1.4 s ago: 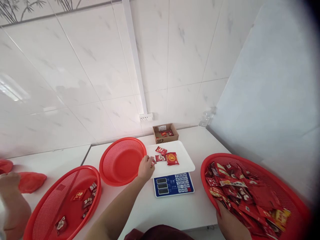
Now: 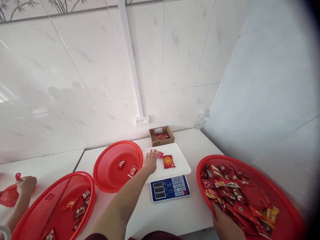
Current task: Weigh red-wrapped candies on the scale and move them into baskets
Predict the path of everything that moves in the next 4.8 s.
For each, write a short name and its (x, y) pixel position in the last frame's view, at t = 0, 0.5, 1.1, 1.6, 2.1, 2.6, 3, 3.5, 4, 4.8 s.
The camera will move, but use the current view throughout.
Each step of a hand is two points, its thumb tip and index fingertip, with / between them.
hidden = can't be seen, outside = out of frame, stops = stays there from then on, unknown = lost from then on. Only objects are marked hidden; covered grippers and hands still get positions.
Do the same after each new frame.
red candy packet with yellow emblem: (169, 161) (169, 161) (169, 161) (149, 157) (125, 161) stops
small red wrapped candy: (159, 155) (156, 155) (113, 167) stops
red candy with white oval logo: hidden hidden hidden hidden hidden hidden (205, 190) (166, 166) (166, 161) (166, 161)
left hand: (152, 162)/(159, 153) (152, 159)/(157, 153) (173, 169)/(171, 157) (151, 160)/(149, 152) unknown
right hand: (216, 212)/(210, 203) (218, 212)/(211, 202) (217, 212)/(211, 203) (216, 214)/(210, 204) (213, 207)/(210, 197) (232, 197)/(226, 189) (203, 188)/(202, 183) (208, 179)/(207, 170) (210, 173)/(211, 172) (218, 195)/(216, 192)

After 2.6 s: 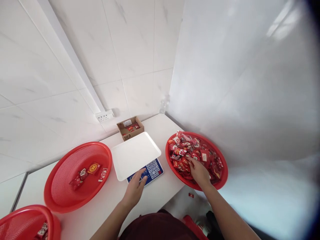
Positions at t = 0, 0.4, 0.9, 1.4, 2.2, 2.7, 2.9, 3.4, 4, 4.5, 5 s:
red candy with white oval logo: hidden (173, 166) (139, 158) (138, 152) stops
small orange-red candy: hidden hidden hidden hidden hidden hidden hidden (187, 161) (159, 154) (130, 170) (128, 164)
left hand: (145, 176)/(145, 169) (158, 176)/(159, 174) (141, 157)/(139, 156) (148, 169)/(148, 167) (128, 163)/(126, 155) (140, 160)/(137, 152) (147, 168)/(145, 161) (142, 183)/(144, 178) (141, 188)/(142, 184) (133, 184)/(135, 178) (137, 174)/(138, 168)
right hand: (191, 163)/(186, 158) (170, 167)/(169, 163) (173, 156)/(172, 149) (174, 152)/(175, 150) (181, 166)/(180, 164) (185, 169)/(185, 160) (184, 168)/(184, 160) (183, 162)/(184, 161) (157, 155)/(157, 154) (141, 158)/(139, 153) unknown

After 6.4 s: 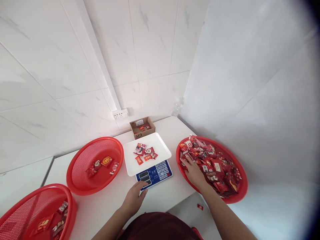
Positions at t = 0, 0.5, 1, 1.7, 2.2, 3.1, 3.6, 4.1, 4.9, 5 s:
long red candy with white label: hidden (188, 167) (159, 187) (158, 180) (141, 158) hidden hidden (141, 159) stops
left hand: (146, 189)/(149, 185) (150, 188)/(152, 185) (159, 185)/(158, 191) (153, 173)/(152, 183) (144, 159)/(144, 161) (154, 160)/(152, 150) (146, 157)/(145, 148) (143, 159)/(137, 151) (149, 159)/(147, 150) (149, 159)/(146, 150)
right hand: (188, 171)/(181, 160) (189, 163)/(187, 166) (160, 179)/(163, 187) (163, 176)/(163, 182) (186, 174)/(186, 169) (186, 175)/(186, 171) stops

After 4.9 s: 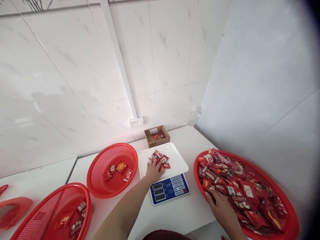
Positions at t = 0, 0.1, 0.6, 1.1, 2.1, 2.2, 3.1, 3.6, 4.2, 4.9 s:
long red candy with white label: (156, 170) (156, 170) (156, 171) (156, 171) (158, 171) (157, 171) (175, 206) (175, 205) (158, 171) (151, 163)
left hand: (164, 169)/(162, 159) (163, 170)/(160, 159) (151, 169)/(151, 164) (154, 167)/(152, 166) (159, 173)/(157, 171) (159, 174)/(157, 172) (177, 205)/(173, 212) (175, 200)/(169, 208) (156, 169)/(157, 180) (153, 165)/(152, 164)
right hand: (206, 194)/(206, 191) (206, 194)/(206, 191) (207, 195)/(206, 192) (207, 194)/(206, 192) (207, 195)/(206, 193) (207, 195)/(206, 193) (177, 199)/(178, 211) (175, 197)/(179, 216) (192, 187)/(192, 195) (202, 189)/(202, 189)

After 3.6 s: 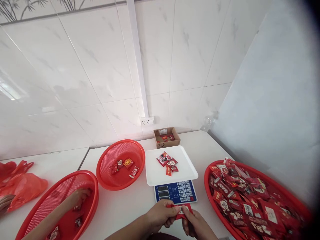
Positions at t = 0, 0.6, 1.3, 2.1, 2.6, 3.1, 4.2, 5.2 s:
small orange-red candy: hidden hidden hidden hidden hidden hidden (181, 209) (213, 195)
long red candy with white label: (182, 211) (167, 173) (159, 164) (160, 166) stops
left hand: (181, 206)/(175, 212) (164, 171)/(163, 182) (160, 166)/(159, 164) (172, 173)/(176, 168) (170, 172)/(173, 165) (161, 165)/(162, 160) (182, 224)/(179, 191) (120, 174)/(108, 168)
right hand: (182, 202)/(184, 222) (201, 196)/(200, 204) (211, 200)/(212, 200) (212, 200)/(212, 200) (211, 200)/(212, 200) (211, 200)/(212, 200) (177, 208)/(183, 216) (218, 196)/(219, 203)

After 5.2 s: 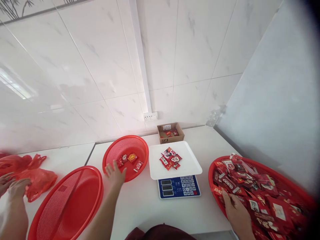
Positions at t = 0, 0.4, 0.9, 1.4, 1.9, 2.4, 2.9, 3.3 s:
red plastic mesh basket: (126, 159) (125, 179) (82, 209) (66, 205) stops
red plastic mesh basket: (67, 205) (61, 204) (102, 154) (112, 155) (127, 161) stops
red candy packet with yellow emblem: (132, 157) (134, 176) (89, 234) (68, 220) stops
red candy with white lettering: (138, 166) (129, 192) (103, 223) (68, 203) stops
red candy with white oval logo: (125, 158) (127, 167) hidden hidden hidden hidden hidden hidden
long red candy with white label: (165, 161) (165, 161) (165, 161) (165, 161) (165, 161) (164, 160) (123, 167) (123, 167)
left hand: (124, 167)/(114, 161) (102, 178)/(93, 171) (95, 174)/(102, 171) (125, 172)/(123, 170) (150, 170)/(150, 165) (163, 162)/(165, 157) (156, 161)/(157, 159) (163, 165)/(167, 161)

